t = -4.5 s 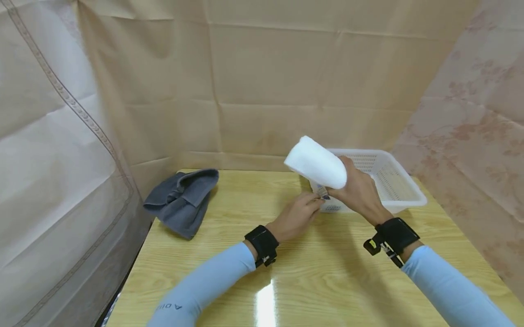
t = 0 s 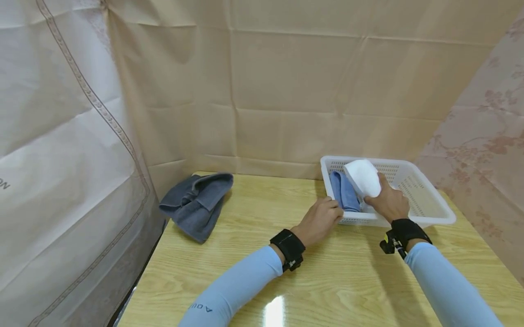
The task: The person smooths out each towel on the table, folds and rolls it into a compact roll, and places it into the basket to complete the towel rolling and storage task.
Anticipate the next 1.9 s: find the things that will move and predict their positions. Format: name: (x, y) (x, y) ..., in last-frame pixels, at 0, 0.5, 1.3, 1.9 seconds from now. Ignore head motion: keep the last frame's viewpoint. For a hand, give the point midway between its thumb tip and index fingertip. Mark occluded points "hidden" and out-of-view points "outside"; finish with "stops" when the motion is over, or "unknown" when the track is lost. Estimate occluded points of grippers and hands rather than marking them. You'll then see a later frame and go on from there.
left hand: (342, 217) (342, 217) (340, 216) (332, 213)

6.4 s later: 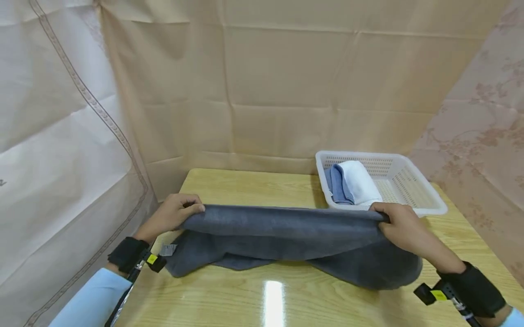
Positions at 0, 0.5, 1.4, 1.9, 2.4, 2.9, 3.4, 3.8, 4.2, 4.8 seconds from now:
dark gray towel: (291, 241) (315, 258) (300, 255) (301, 263) (301, 266) (293, 263) (285, 257) (286, 257) (302, 258) (311, 256)
left hand: (203, 212) (162, 230) (193, 219) (175, 240) (185, 261) (185, 238) (177, 233) (183, 228) (228, 222) (263, 222)

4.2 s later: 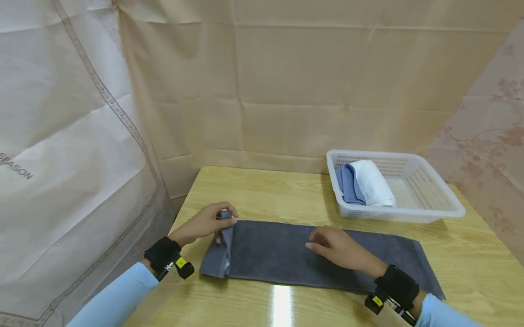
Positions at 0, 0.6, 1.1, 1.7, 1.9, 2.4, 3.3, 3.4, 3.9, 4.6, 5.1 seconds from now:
dark gray towel: (311, 257) (321, 256) (308, 251) (299, 256) (297, 258) (295, 260) (287, 247) (288, 246) (289, 245) (287, 243) (288, 236)
left hand: (238, 219) (273, 220) (246, 238) (236, 246) (234, 244) (243, 244) (280, 270) (282, 270) (281, 280) (264, 291) (269, 269)
right hand: (309, 243) (277, 232) (303, 212) (342, 228) (345, 234) (344, 235) (293, 210) (292, 209) (290, 219) (307, 293) (312, 274)

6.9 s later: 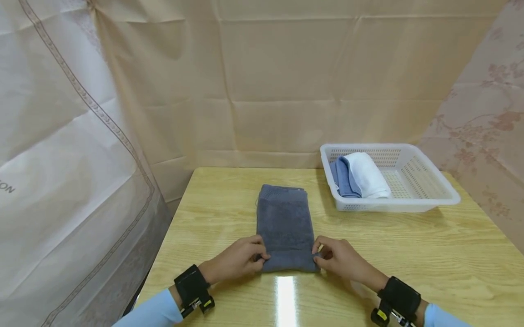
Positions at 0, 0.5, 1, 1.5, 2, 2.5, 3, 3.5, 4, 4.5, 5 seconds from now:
dark gray towel: (286, 230) (284, 229) (284, 230) (286, 230) (286, 231) (285, 233) (286, 238) stops
left hand: (268, 261) (268, 266) (271, 255) (269, 250) (267, 259) (267, 254) (269, 250) (269, 258) (267, 253) (269, 247) (271, 248)
right hand: (314, 258) (311, 265) (313, 254) (314, 249) (313, 258) (312, 256) (313, 252) (312, 262) (312, 256) (314, 249) (314, 246)

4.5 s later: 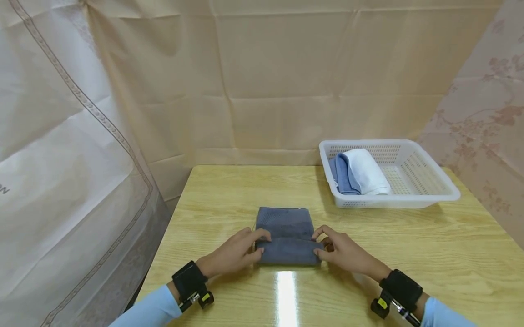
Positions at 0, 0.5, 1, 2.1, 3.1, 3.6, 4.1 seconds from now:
right hand: (313, 247) (314, 244) (311, 251) (311, 239) (309, 243) (307, 236) (303, 242)

